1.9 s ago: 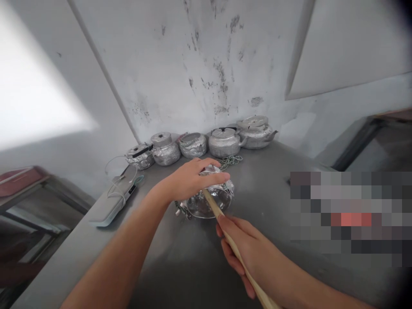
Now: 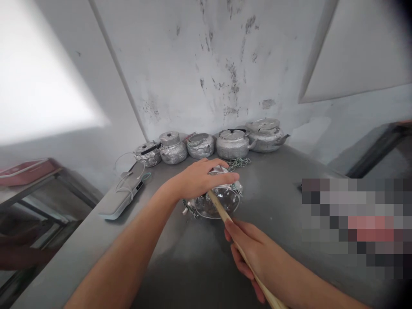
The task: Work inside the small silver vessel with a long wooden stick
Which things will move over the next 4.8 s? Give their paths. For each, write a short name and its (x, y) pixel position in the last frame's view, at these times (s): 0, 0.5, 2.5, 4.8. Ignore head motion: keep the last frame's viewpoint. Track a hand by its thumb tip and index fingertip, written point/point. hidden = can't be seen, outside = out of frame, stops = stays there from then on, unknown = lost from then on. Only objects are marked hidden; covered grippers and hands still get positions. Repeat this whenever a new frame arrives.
small dented silver kettle: (214, 197) (217, 197) (214, 196) (206, 165)
hammer with long wooden handle: (236, 239) (238, 226) (228, 240) (283, 185)
left hand: (241, 176)/(233, 170) (243, 175)/(230, 169) (239, 187)/(229, 168) (185, 133)/(208, 152)
right hand: (226, 220)/(223, 242) (240, 232)/(232, 229) (237, 249)/(239, 256) (264, 192)/(291, 208)

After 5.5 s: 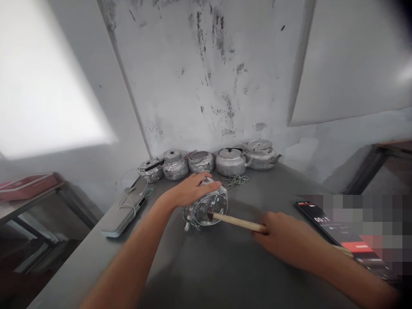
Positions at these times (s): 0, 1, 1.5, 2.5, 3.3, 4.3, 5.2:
small dented silver kettle: (207, 204) (216, 213) stops
left hand: (221, 184)/(214, 177) (236, 195)/(230, 186) (237, 197)/(229, 188) (236, 197)/(231, 191) stops

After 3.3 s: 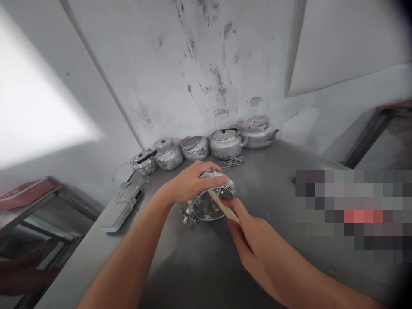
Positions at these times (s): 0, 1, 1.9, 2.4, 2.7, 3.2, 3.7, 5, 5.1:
right hand: (231, 224)/(218, 204) (228, 222)/(217, 210) (231, 223)/(217, 205) (230, 221)/(222, 218) (232, 220)/(219, 205) (229, 220)/(216, 202) (232, 221)/(218, 208) (232, 223)/(221, 212) (232, 223)/(220, 211)

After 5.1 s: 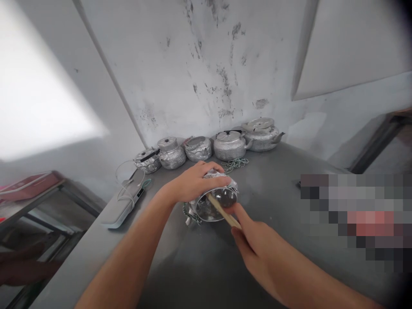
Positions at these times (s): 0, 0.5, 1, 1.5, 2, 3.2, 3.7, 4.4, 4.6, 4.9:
hammer with long wooden handle: (236, 226) (238, 223) (239, 222) (244, 241) (232, 247) (249, 242) stops
right hand: (234, 225)/(223, 213) (235, 226)/(223, 213) (235, 226)/(223, 212) (230, 233)/(225, 227) (228, 262)/(216, 248) (237, 244)/(242, 267) (238, 240)/(242, 269) (244, 235)/(239, 260) (248, 235)/(243, 261) (248, 236)/(243, 261)

